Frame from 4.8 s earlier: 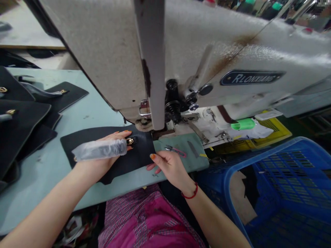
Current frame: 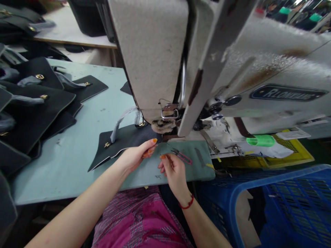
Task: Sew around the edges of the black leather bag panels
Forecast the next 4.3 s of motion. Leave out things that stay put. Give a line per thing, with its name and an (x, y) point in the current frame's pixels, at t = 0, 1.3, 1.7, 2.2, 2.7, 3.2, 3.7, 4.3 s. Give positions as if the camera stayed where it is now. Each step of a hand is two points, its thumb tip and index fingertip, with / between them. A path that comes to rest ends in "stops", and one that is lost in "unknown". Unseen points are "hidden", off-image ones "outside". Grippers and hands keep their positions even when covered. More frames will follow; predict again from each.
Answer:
black leather bag panel with wrapped handle: (122, 141) (121, 148) (129, 161) (128, 165) (146, 181) (149, 171) (152, 186) (153, 185)
left hand: (157, 140)/(149, 152) (157, 132)/(153, 142) (156, 139)/(162, 148) unknown
right hand: (163, 156)/(160, 161) (162, 163)/(158, 168) (169, 151)/(163, 150) (150, 138)/(154, 153) (155, 140)/(160, 153) (159, 164)/(163, 173) (157, 172)/(156, 170) (160, 166)/(167, 179)

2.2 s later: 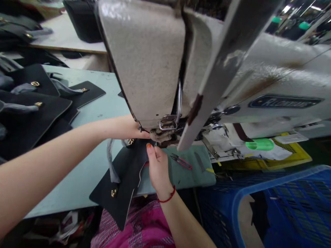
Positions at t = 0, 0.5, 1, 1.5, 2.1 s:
black leather bag panel with wrapped handle: (126, 174) (145, 190) (148, 178) (151, 194) (152, 194)
right hand: (149, 144)/(153, 159) (154, 147)/(159, 159) (158, 171)/(162, 181) (156, 180)/(156, 177) (160, 174)/(167, 187)

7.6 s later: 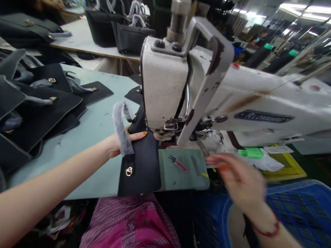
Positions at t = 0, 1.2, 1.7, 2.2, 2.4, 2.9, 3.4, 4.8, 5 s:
black leather bag panel with wrapped handle: (142, 153) (143, 152) (143, 148) (146, 148) (146, 147) (146, 149) (146, 146) (145, 143) (143, 142)
left hand: (148, 133)/(147, 127) (146, 139)/(150, 141) (144, 138)/(148, 135) (146, 143)/(150, 140) (148, 147)/(151, 140) (151, 148)/(153, 141) (152, 149)/(153, 143) unknown

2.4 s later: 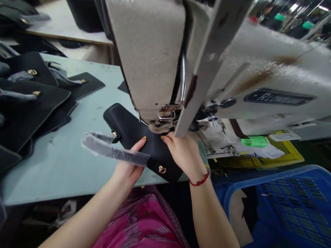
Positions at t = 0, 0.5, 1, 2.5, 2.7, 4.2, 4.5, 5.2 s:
black leather bag panel with wrapped handle: (143, 141) (143, 142) (144, 140) (142, 137) (140, 136) (142, 138) (141, 135) (133, 125)
right hand: (164, 137)/(167, 142) (165, 135)/(168, 141) (165, 136)/(167, 141) (156, 139)/(155, 150) (154, 146)/(151, 153) (157, 156)/(153, 167) (156, 149)/(152, 160) (155, 161)/(151, 168)

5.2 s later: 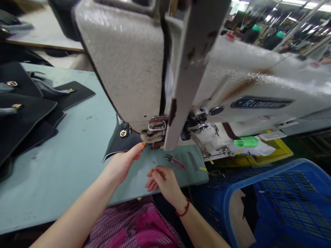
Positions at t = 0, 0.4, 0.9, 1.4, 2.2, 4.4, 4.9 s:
black leather bag panel with wrapped handle: (126, 134) (122, 133) (116, 140) (115, 163) (106, 162) (96, 157) (98, 151)
left hand: (143, 143)/(136, 155) (143, 141)/(137, 149) (143, 142)/(148, 143) (156, 169)/(151, 161) (136, 171)/(138, 140) unknown
right hand: (151, 170)/(147, 177) (150, 177)/(147, 183) (151, 177)/(148, 183) (161, 165)/(156, 170) (148, 147)/(156, 160) (151, 151)/(146, 167) (149, 142)/(143, 156)

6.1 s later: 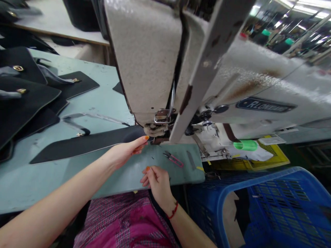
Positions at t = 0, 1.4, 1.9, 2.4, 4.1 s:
black leather bag panel with wrapped handle: (92, 143) (107, 180) (105, 180) (117, 194) (139, 183)
left hand: (148, 138)/(146, 143) (147, 150)/(153, 154) unknown
right hand: (148, 167)/(142, 175) (154, 166)/(148, 170) (141, 139)/(142, 155) (144, 143)/(150, 157) unknown

